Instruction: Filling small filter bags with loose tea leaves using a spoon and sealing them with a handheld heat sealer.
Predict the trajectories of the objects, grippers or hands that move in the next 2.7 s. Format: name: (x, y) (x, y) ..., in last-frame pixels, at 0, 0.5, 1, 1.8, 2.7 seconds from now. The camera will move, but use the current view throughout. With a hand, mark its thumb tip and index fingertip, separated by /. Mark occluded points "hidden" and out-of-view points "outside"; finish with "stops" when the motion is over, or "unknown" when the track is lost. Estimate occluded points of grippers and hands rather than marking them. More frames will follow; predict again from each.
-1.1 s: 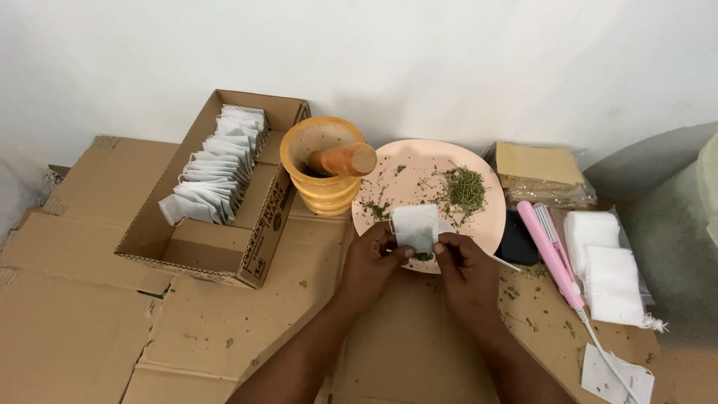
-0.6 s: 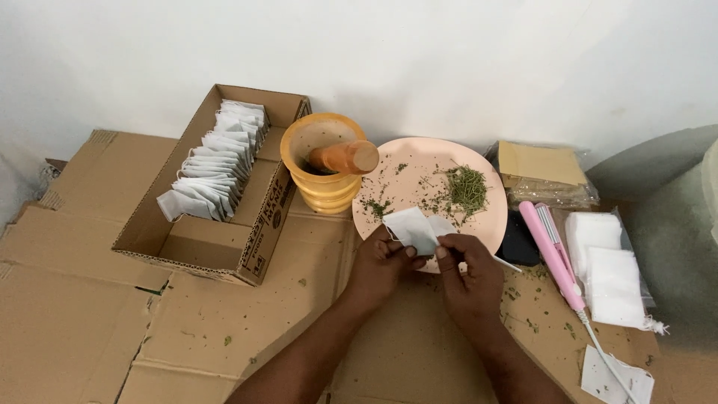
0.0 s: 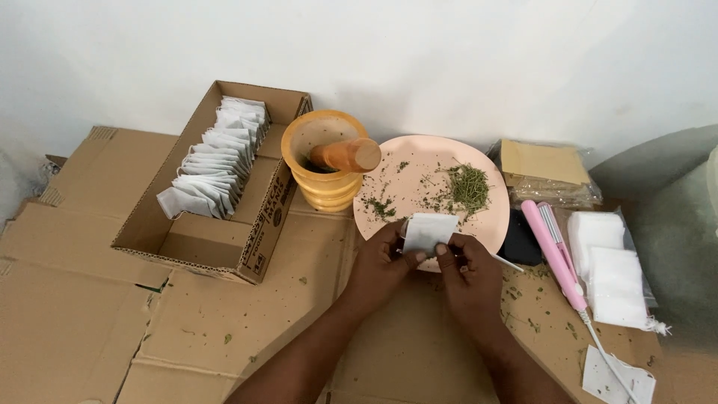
left hand: (426, 248)/(422, 224) (427, 253)/(428, 237) (410, 240)/(415, 239) (421, 249)/(422, 228) (423, 255)/(416, 224)
right hand: (445, 244)/(442, 241) (443, 246)/(445, 245) (446, 244)/(445, 244) (460, 241)/(462, 223) (454, 244)/(457, 230)

